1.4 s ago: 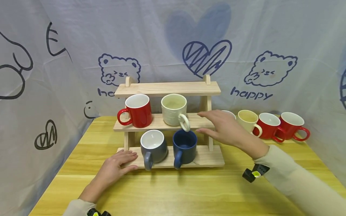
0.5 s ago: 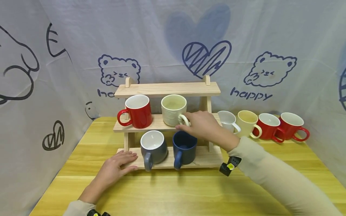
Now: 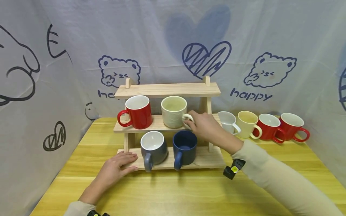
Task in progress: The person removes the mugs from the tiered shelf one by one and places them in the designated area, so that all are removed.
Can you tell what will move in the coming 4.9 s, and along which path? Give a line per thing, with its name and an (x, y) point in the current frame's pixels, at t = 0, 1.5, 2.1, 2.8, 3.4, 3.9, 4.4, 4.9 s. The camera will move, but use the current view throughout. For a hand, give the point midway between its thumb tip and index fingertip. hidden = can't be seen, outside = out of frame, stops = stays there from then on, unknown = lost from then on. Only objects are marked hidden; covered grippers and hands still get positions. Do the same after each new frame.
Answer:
cream textured mug with ring handle: (175, 112) (185, 114) (204, 113) (229, 117) (245, 125) (246, 133) (240, 142) (235, 147)
right hand: (185, 120) (198, 114) (216, 114) (241, 118) (256, 129) (256, 138) (251, 145) (244, 150)

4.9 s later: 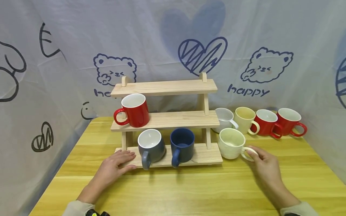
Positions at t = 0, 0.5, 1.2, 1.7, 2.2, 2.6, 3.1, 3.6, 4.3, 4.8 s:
right hand: (242, 146) (240, 147) (239, 148) (239, 148) (242, 145) (244, 138) (225, 129) (199, 127) (167, 126) (146, 126)

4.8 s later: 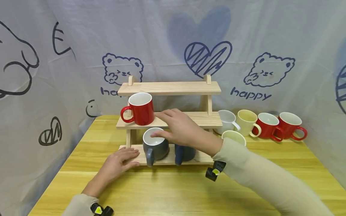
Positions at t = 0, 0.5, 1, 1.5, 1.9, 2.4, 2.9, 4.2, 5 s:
red mug with white interior: (142, 109) (142, 109) (142, 109) (141, 108) (142, 108) (145, 109) (150, 107) (158, 108) (165, 110)
right hand: (152, 124) (135, 120) (123, 117) (123, 115) (126, 116) (135, 118) (147, 115) (168, 111) (176, 107)

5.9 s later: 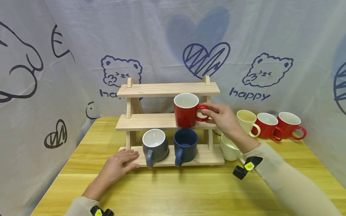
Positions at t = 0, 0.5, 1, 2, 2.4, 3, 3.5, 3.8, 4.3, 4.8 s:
red mug with white interior: (186, 110) (204, 111) (222, 114) (253, 123) (262, 127) (262, 136) (259, 143) (258, 145) stops
right hand: (198, 108) (216, 109) (233, 113) (265, 123) (272, 129) (270, 138) (266, 144) (265, 146) (263, 148) (263, 148)

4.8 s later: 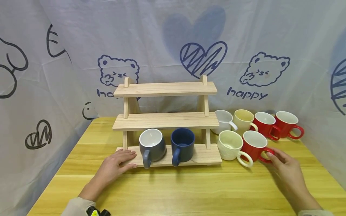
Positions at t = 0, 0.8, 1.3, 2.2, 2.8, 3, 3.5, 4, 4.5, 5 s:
right hand: (261, 148) (262, 144) (250, 145) (208, 154) (184, 161) (179, 161) (172, 161) (181, 158) (189, 152) (193, 151)

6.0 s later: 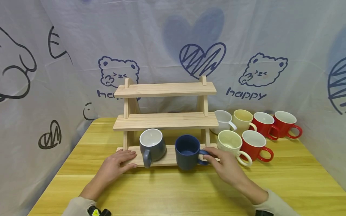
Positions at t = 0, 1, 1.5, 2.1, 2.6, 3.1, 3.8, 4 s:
dark blue mug: (188, 152) (220, 143) (238, 137) (263, 132) (281, 129) (287, 131) (283, 138) (281, 140)
right hand: (200, 151) (232, 145) (253, 139) (276, 135) (296, 132) (302, 135) (292, 139) (291, 142)

